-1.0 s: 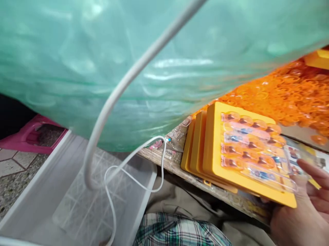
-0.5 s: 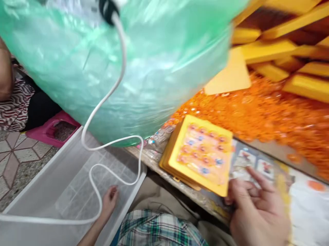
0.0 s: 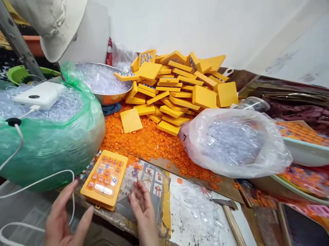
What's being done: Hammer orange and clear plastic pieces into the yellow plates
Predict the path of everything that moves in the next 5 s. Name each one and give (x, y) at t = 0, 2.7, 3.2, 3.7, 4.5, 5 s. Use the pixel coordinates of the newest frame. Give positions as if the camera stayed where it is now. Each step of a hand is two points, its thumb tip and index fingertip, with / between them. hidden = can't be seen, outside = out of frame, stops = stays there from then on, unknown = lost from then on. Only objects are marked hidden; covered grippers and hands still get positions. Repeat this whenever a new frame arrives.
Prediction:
yellow plate with blue studs: (131, 120) (131, 120) (140, 115) (163, 200) (171, 206) (177, 209)
right hand: (133, 192)/(135, 181) (143, 140)/(146, 135) (146, 122)/(147, 119) unknown

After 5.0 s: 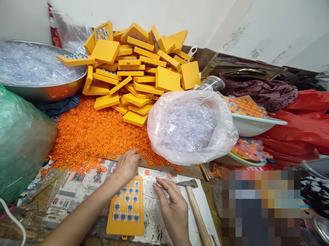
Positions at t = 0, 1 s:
left hand: (140, 157)/(143, 160) (140, 185)/(151, 176)
right hand: (157, 185)/(155, 181) (146, 184)/(146, 181)

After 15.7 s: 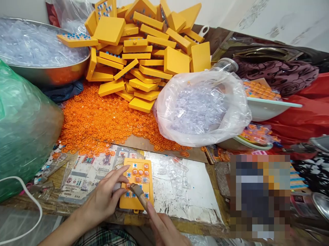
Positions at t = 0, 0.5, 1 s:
left hand: (122, 186)/(128, 166) (161, 179)/(167, 180) (144, 139)/(145, 141)

